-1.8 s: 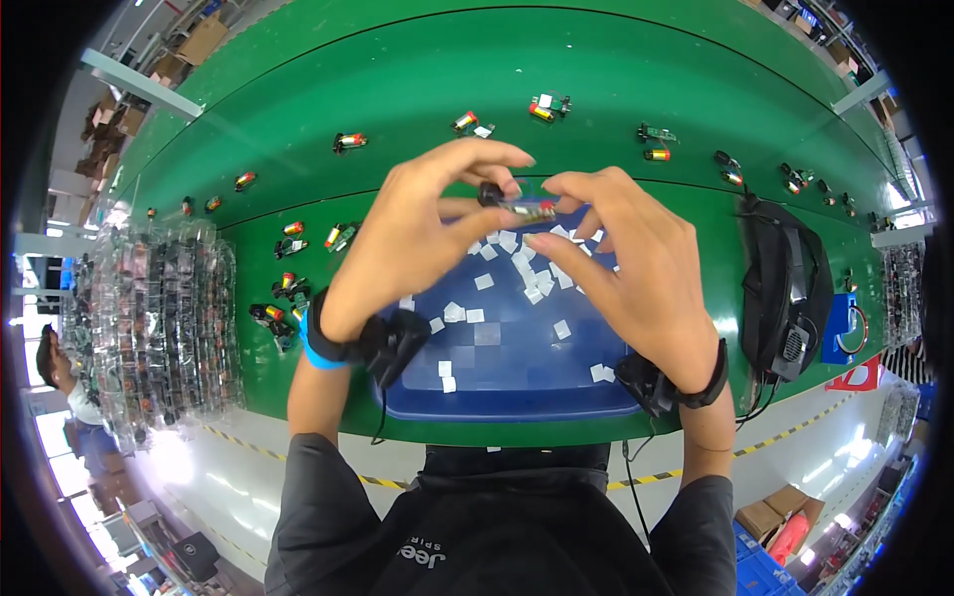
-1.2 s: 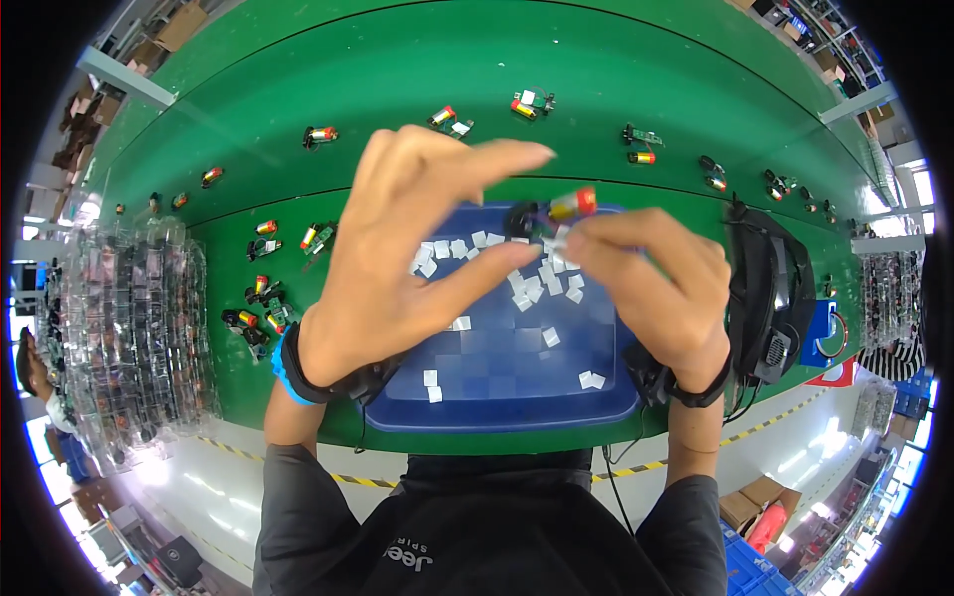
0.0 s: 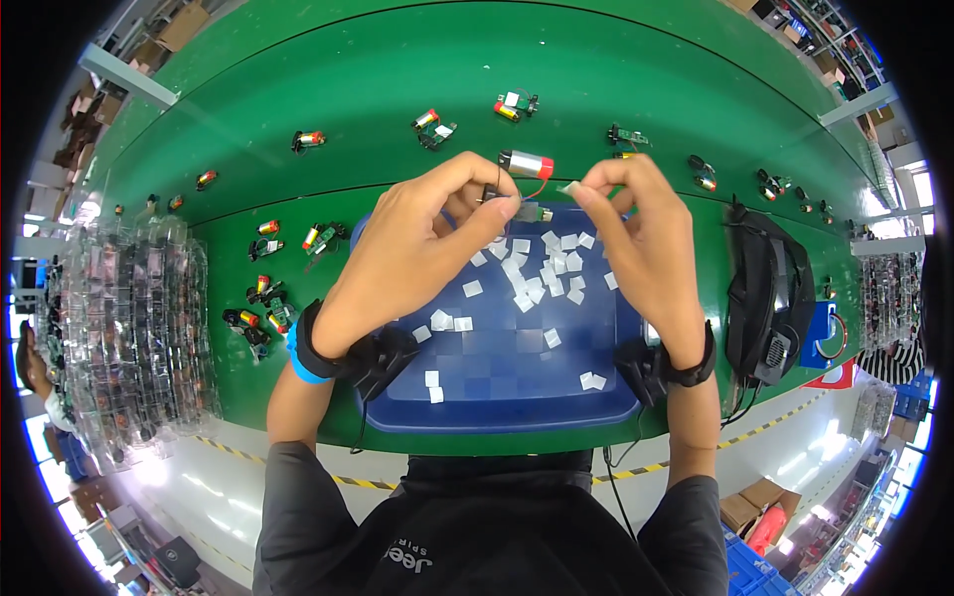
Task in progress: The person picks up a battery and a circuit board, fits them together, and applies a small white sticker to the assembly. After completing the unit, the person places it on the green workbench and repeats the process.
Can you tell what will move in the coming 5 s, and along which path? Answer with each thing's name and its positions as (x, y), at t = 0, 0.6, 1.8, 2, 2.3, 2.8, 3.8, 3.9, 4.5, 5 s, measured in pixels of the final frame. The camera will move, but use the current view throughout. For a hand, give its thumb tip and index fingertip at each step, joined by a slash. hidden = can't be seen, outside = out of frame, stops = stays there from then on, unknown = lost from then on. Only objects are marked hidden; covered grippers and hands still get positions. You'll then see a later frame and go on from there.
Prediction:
battery and circuit board assembly: (522, 185) (541, 246) (529, 238) (541, 237) (551, 233) (563, 238) hidden hidden (280, 154) (280, 154)
battery and circuit board assembly: (434, 130) (434, 130) (434, 130) (434, 130) (434, 130) (434, 130) (434, 130) (434, 130) (428, 135) (568, 186)
small white sticker paper: (443, 131) (443, 131) (443, 131) (443, 131) (443, 131) (443, 131) (443, 131) (443, 131) (522, 171) (585, 209)
left hand: (510, 207)/(509, 203) (507, 236)/(503, 247) (544, 267)/(544, 221) (547, 262)/(547, 221) (545, 256)/(546, 209) (544, 259)/(543, 197) (329, 128)/(314, 126) (331, 108)/(307, 97) (410, 122)/(402, 113) (523, 265)/(537, 244)
right hand: (582, 200)/(587, 185) (546, 264)/(548, 230) (566, 250)/(565, 238) (566, 260)/(561, 241) (574, 252)/(582, 237) (567, 267)/(613, 227) (698, 418)/(677, 405) (738, 551)/(721, 534) (793, 553)/(777, 529) (597, 179)/(572, 231)

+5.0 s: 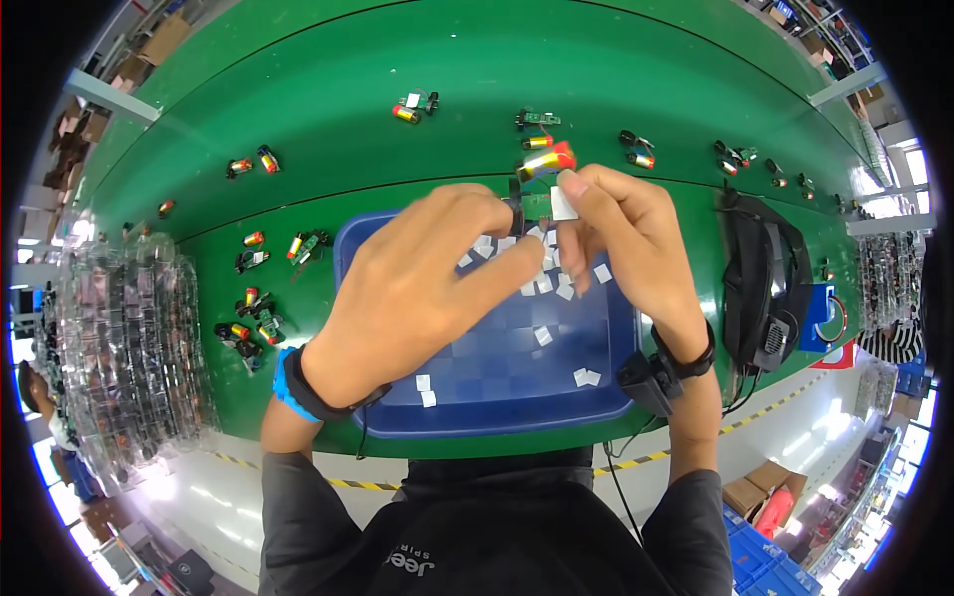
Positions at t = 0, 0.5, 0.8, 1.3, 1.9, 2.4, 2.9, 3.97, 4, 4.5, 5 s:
battery and circuit board assembly: (541, 182) (509, 199) (513, 201) (503, 246) (503, 265) (495, 253) (498, 247) (518, 256) (518, 256) (493, 192) (415, 191)
battery and circuit board assembly: (414, 107) (414, 107) (414, 107) (414, 107) (414, 107) (414, 107) (414, 107) (414, 107) (414, 107) (414, 107) (344, 118)
small white sticker paper: (563, 203) (540, 213) hidden hidden hidden hidden hidden hidden hidden hidden hidden
left hand: (504, 263)/(516, 241) (512, 230)/(503, 249) (506, 230)/(509, 217) (496, 250)/(491, 242) (484, 211)/(512, 228) (502, 259)/(526, 224) (521, 264)/(530, 212) (512, 270)/(512, 206) (511, 268)/(513, 205) (487, 201)/(500, 186) (339, 127)/(316, 123)
right hand: (573, 172)/(552, 225) (546, 212)/(555, 203) (534, 236)/(548, 215) (566, 213)/(565, 191) (541, 269)/(547, 239) (544, 261)/(545, 251) (558, 249)/(564, 219) (538, 263)/(532, 242) (536, 264)/(529, 244) (543, 261)/(555, 260) (561, 251)/(583, 253)

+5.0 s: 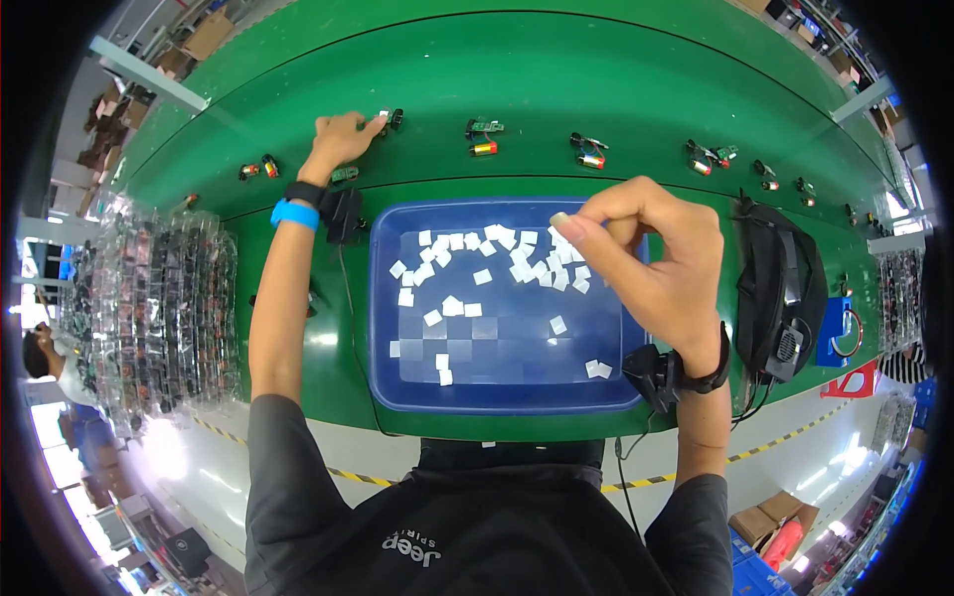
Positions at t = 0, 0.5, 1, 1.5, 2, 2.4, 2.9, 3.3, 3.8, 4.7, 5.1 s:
battery and circuit board assembly: (448, 167) (389, 166) (331, 168) stops
battery and circuit board assembly: (388, 122) (450, 127) (536, 180) (540, 171) (538, 204) (531, 191) (529, 180) (541, 198) (553, 224) (513, 229) (507, 225)
small white sticker paper: hidden hidden hidden (542, 200) (552, 238) (549, 225) (575, 186) hidden hidden hidden hidden
left hand: (382, 130)/(361, 125) (445, 112)/(447, 98) (513, 174)/(520, 148) (511, 175)/(532, 164) (510, 249)/(519, 208) (516, 215)/(504, 209) (512, 212)/(494, 188) (518, 240)/(515, 200) (522, 237)/(520, 220) (523, 254)/(548, 220) (543, 270)/(551, 223)
right hand: (562, 226)/(582, 229) (564, 213)/(580, 214) (505, 279)/(518, 238) (538, 216)/(547, 193) (567, 246)/(577, 233) (566, 243)/(577, 225) (574, 204)/(582, 188) (590, 188)/(585, 154) (554, 250)/(570, 195) (563, 259)/(565, 231) (565, 249)/(564, 236)

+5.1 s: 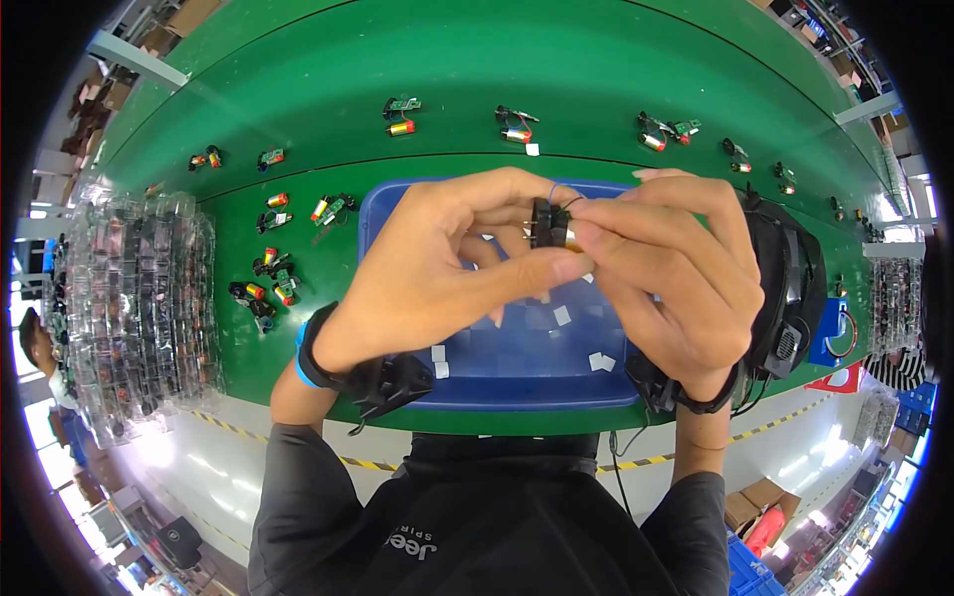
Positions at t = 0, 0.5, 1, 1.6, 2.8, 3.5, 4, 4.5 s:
battery and circuit board assembly: (555, 226) (575, 200) (577, 211) (354, 67) (260, 133) stops
battery and circuit board assembly: (400, 116) (400, 116) (400, 116) (400, 116) (591, 195) (576, 168) (552, 175) (561, 211)
left hand: (566, 269)/(573, 213) (557, 230)/(555, 148) (550, 233)/(565, 172) (379, 63)/(368, 69) (552, 224)/(559, 146) (520, 175)/(522, 180) (551, 227)/(534, 238) (553, 242)/(522, 242)
right hand: (589, 244)/(594, 232) (586, 263)/(616, 220) (598, 227)/(565, 217) (591, 217)/(590, 183) (590, 224)/(592, 192) (612, 204)/(614, 196) (600, 201)/(616, 191) (581, 200)/(574, 172)

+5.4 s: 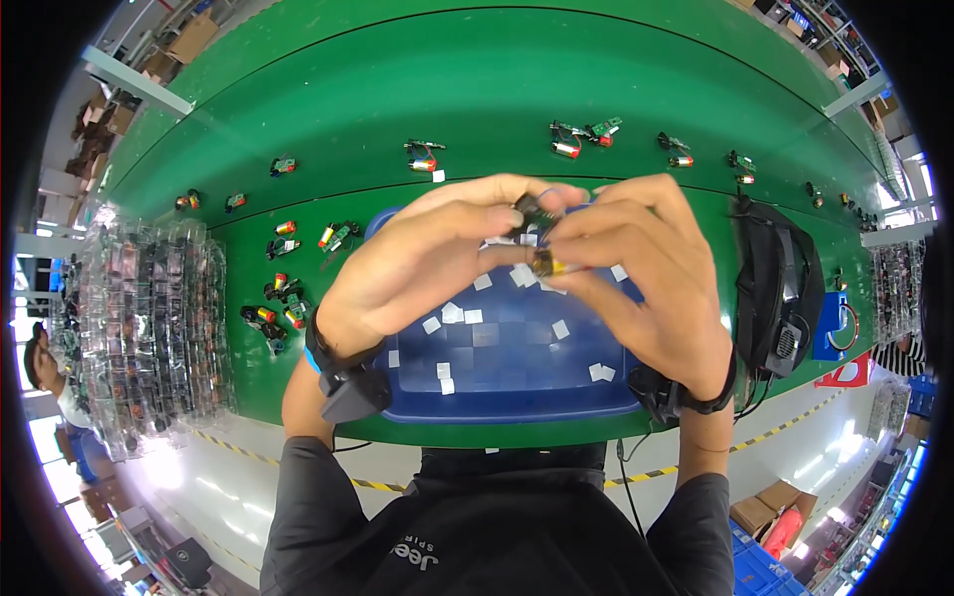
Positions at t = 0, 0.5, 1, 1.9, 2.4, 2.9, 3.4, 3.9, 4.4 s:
battery and circuit board assembly: (538, 235) (539, 241) (541, 233) (550, 221) (555, 235) (530, 224) (397, 182) (281, 157) (281, 157)
battery and circuit board assembly: (423, 155) (423, 155) (423, 155) (423, 155) (423, 155) (423, 155) (423, 155) (351, 197) (514, 198)
left hand: (517, 215)/(554, 199) (539, 251)/(563, 227) (548, 268)/(569, 207) (547, 244)/(568, 183) (546, 253)/(570, 196) (533, 237)/(540, 185) (326, 127)/(306, 119) (378, 151)/(360, 151) (503, 208)/(493, 158)
right hand: (562, 287)/(566, 257) (574, 270)/(577, 247) (587, 261)/(575, 233) (566, 253)/(570, 238) (575, 244)/(552, 237) (592, 203)/(537, 232) (596, 216)/(550, 198) (546, 234)/(531, 222) (545, 230)/(552, 193)

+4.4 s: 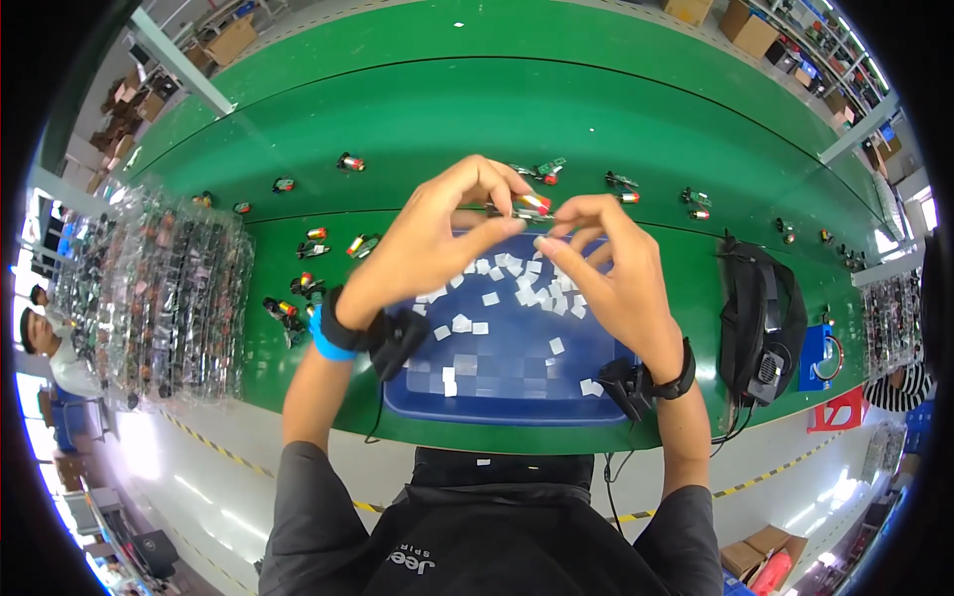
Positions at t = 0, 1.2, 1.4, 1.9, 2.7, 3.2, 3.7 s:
battery and circuit board assembly: (525, 209) (560, 221) (545, 221) (535, 207) (555, 226) (527, 241) (539, 242)
small white sticker paper: hidden (574, 244) (555, 248) (544, 231) hidden hidden hidden
left hand: (514, 227)/(510, 187) (534, 249)/(534, 250) (525, 210)/(540, 231) (533, 232)/(526, 217) (543, 260)/(534, 236) (511, 190)/(541, 218) (540, 268)/(550, 231)
right hand: (546, 246)/(554, 219) (586, 256)/(589, 250) (581, 251)/(581, 251) (561, 243)/(566, 233) (562, 237)/(564, 208) (552, 270)/(547, 250) (575, 257)/(565, 241)

